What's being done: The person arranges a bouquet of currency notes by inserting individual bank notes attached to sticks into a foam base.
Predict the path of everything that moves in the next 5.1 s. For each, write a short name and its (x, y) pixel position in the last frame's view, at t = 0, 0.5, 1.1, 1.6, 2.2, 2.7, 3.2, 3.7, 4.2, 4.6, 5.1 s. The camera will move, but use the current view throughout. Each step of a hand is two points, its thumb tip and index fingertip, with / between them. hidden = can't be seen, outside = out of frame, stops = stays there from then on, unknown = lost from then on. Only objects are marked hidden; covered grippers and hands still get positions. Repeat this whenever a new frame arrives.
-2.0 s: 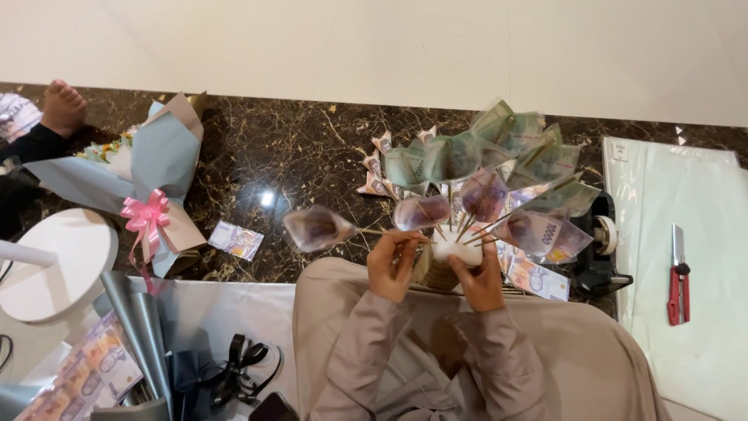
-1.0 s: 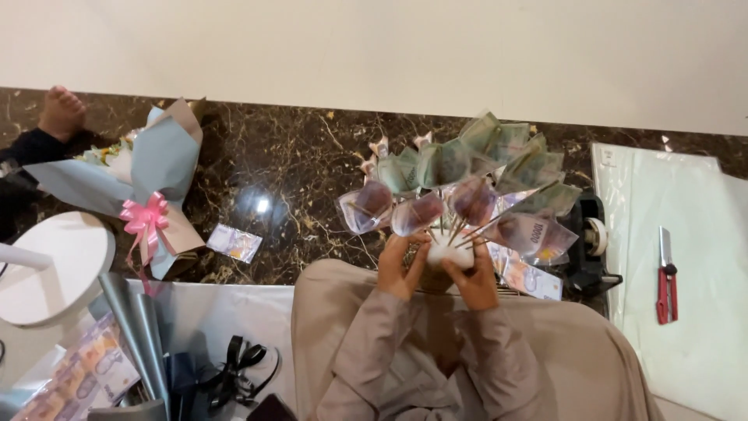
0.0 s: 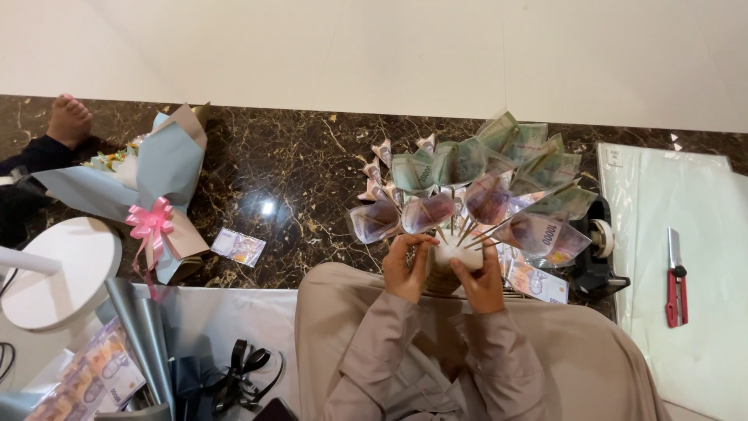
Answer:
white foam base with banknote bouquet: (453, 263) (451, 265) (456, 273) (454, 272) (452, 272) (462, 265) (456, 272) (458, 271) (456, 267) (456, 267) (441, 273)
purple banknote cone on a stick: (375, 221) (382, 221) (396, 228) (406, 228) (398, 227) (399, 234) (392, 252) (403, 246) (407, 242) (406, 248) (401, 245)
pink-purple banknote cone on a stick: (428, 213) (432, 215) (446, 224) (463, 226) (456, 228) (450, 221) (437, 231) (446, 223) (449, 217) (447, 217) (440, 223)
left hand: (427, 242)/(429, 243) (427, 244)/(434, 244) (443, 251)/(448, 240) (443, 251)/(451, 249) (436, 249)/(440, 244) (435, 250)/(437, 239) (437, 257)/(435, 253) (438, 257)/(440, 256) (424, 255)/(424, 260) stops
right hand: (453, 260)/(473, 233) (476, 260)/(498, 247) (450, 248)/(453, 243) (458, 248)/(462, 243) (457, 248)/(460, 242) (456, 273)/(472, 268) (441, 270)/(463, 262) (444, 268)/(465, 259) (441, 265)/(466, 257) (441, 262)/(466, 257) (448, 258)/(445, 245)

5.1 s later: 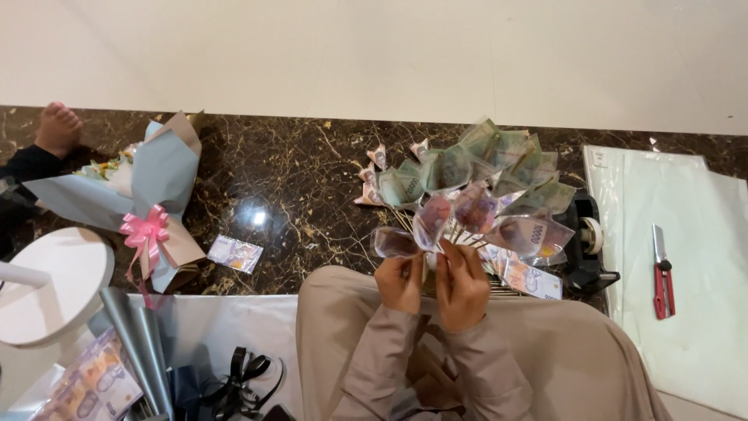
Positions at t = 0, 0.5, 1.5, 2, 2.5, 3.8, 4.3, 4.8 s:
white foam base with banknote bouquet: (435, 269) (433, 269) (433, 275) (435, 268) (433, 265) (445, 253) stops
purple banknote cone on a stick: (395, 243) (403, 238) (393, 237) (406, 228) (406, 219) (411, 214) (415, 221) (408, 220)
pink-purple banknote cone on a stick: (432, 220) (444, 221) (431, 240) (451, 225) (446, 214) (446, 189) (451, 198) (451, 207)
left hand: (419, 252)/(421, 257) (426, 249)/(425, 253) (425, 257)/(420, 263) (426, 247)/(428, 245) (429, 238)/(408, 214) (429, 232)/(417, 210) (443, 231)/(434, 221) (430, 234)/(428, 224)
right hand: (441, 253)/(438, 241) (447, 243)/(446, 243) (435, 253)/(441, 231) (449, 239)/(459, 232) (447, 232)/(457, 223) (465, 227)/(475, 218) (454, 232)/(463, 205) (449, 225)/(457, 210)

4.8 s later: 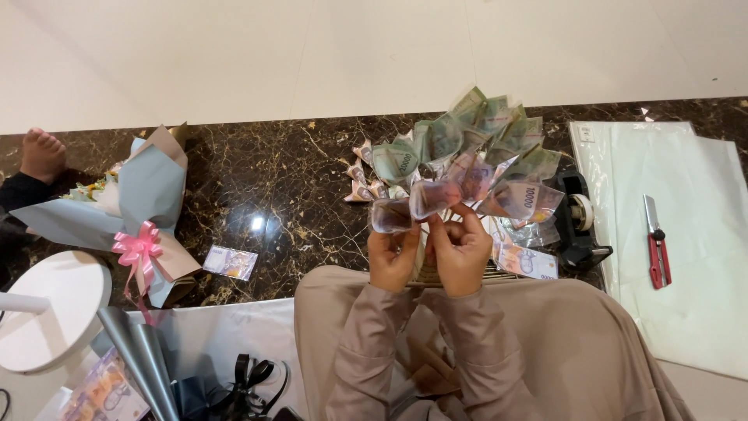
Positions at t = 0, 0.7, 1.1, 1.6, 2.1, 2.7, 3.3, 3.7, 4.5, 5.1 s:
white foam base with banknote bouquet: (427, 248) (433, 243) (438, 241) (436, 245) (441, 250) stops
purple banknote cone on a stick: (392, 215) (416, 204) (407, 203) (409, 211) (421, 222) (415, 223) (417, 225) (419, 229) (413, 224) (419, 217)
pink-purple banknote cone on a stick: (434, 198) (438, 185) (429, 184) (427, 189) (457, 200) (532, 194) (517, 171) (491, 178) (473, 192) (475, 188)
left hand: (415, 226)/(412, 217) (425, 218)/(412, 198) (421, 216)/(411, 199) (432, 240)/(390, 204) (455, 252)/(449, 233) (457, 262)/(444, 235) (458, 261)/(444, 234) (458, 260)/(446, 233) (453, 251)/(448, 229) (450, 247)/(444, 218)
right hand: (433, 216)/(440, 201) (448, 215)/(459, 202) (454, 226)/(454, 217) (440, 223)/(444, 221) (451, 228)/(450, 224) (460, 217)/(459, 216) (456, 211)/(454, 214) (451, 218)/(449, 219) (448, 230)/(450, 236) (449, 226)/(449, 224)

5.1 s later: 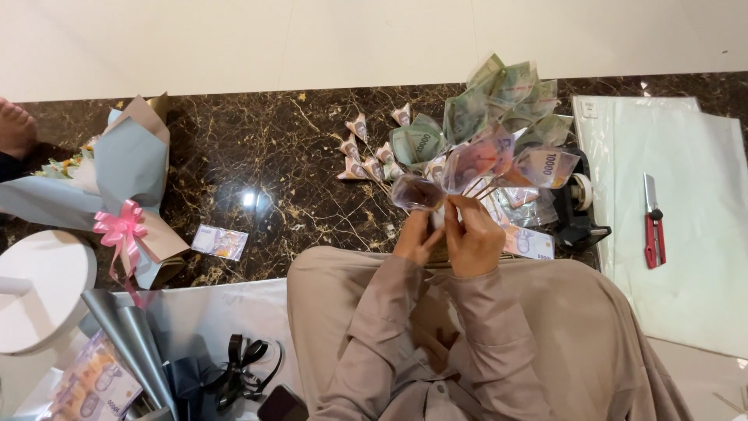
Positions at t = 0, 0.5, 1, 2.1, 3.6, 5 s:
purple banknote cone on a stick: (416, 193) (417, 196) (410, 200) (410, 199) (384, 198) hidden
pink-purple banknote cone on a stick: (478, 163) (479, 188) (455, 186) (480, 172) (449, 189) (440, 167)
left hand: (448, 224)/(442, 194) (451, 228)/(448, 199) (448, 231)/(444, 207) (453, 231)/(444, 206) (448, 219)/(433, 190) (431, 156)/(428, 152)
right hand: (449, 202)/(449, 201) (448, 212)/(453, 209) (445, 210)/(448, 207) (448, 197)/(453, 203) (463, 196)/(467, 215) (458, 191)/(456, 207)

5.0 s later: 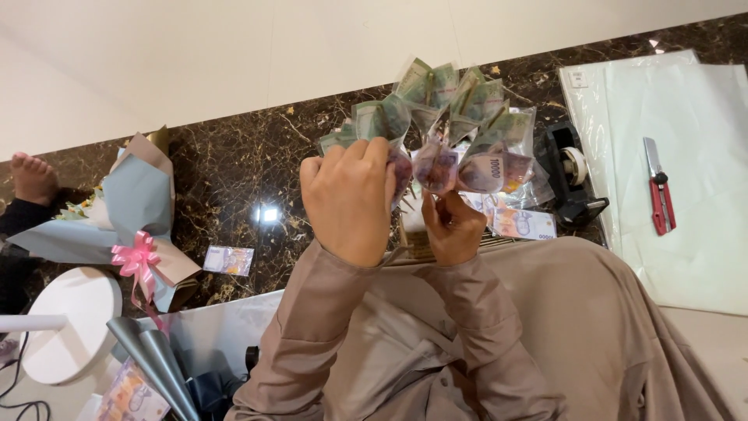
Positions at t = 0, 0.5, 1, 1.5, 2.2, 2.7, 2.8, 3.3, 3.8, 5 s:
white foam base with banknote bouquet: (415, 226) (416, 226) (416, 228) (413, 226) (418, 233) (417, 235) (418, 235) (417, 235) (415, 216) (411, 195)
purple banknote cone on a stick: hidden hidden hidden (351, 198) (364, 202) (362, 201) (363, 201) (368, 197) (373, 167) (289, 157)
pink-purple banknote cone on a stick: (397, 173) (417, 173) (407, 186) (401, 176) (418, 176) (410, 187) (411, 187) (417, 185) (419, 149) (339, 140)
left hand: (388, 163)/(382, 160) (407, 173)/(426, 153) (414, 148)/(412, 123) (433, 237)/(400, 178) (417, 209)/(412, 181) (410, 211)/(408, 188) (410, 211)/(412, 191) (409, 208)/(414, 189) (433, 223)/(401, 177) (425, 221)/(401, 173)
right hand: (429, 192)/(430, 208) (434, 194)/(438, 219) (434, 190)/(432, 187) (432, 192)/(428, 186) (414, 201)/(411, 191) (415, 200)/(411, 204) (413, 202)/(414, 205) (416, 200)/(420, 204) (424, 198)/(419, 191) (432, 226)/(439, 181)

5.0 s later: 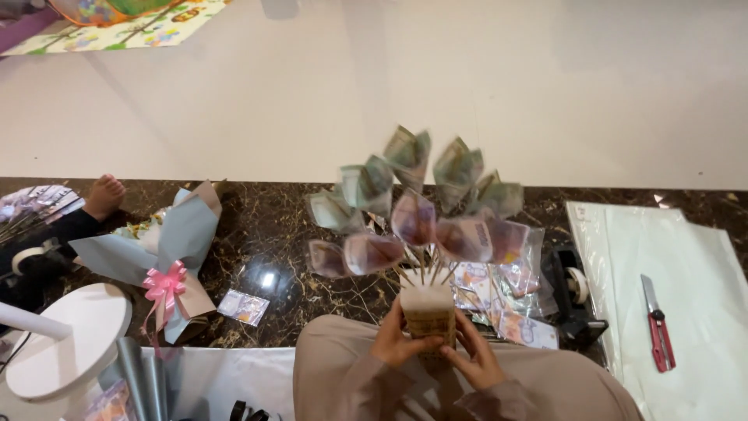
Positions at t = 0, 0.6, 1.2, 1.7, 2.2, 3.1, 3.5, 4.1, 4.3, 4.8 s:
white foam base with banknote bouquet: (428, 313) (441, 349) (461, 413) (458, 407) (445, 407) stops
purple banknote cone on a stick: (327, 258) (374, 325) (397, 368) (383, 376) (377, 371) (374, 373) (364, 373) stops
pink-purple banknote cone on a stick: (373, 253) (421, 328) (439, 378) (427, 387) (423, 381) (419, 383) (404, 381) stops
left hand: (441, 342)/(422, 292) (440, 361)/(423, 326) outside/(450, 399) outside/(445, 406) outside/(441, 396) outside/(442, 393) outside/(446, 395) outside/(449, 402) outside/(451, 406) outside/(442, 392)
right hand: (443, 348)/(454, 306) (454, 357)/(462, 332) (492, 383)/(495, 374) (491, 378)/(495, 366) (465, 376)/(471, 373) (480, 382)/(488, 379) (483, 383)/(488, 377) (478, 390)/(486, 379) (479, 389)/(486, 381) (477, 383)/(486, 373)

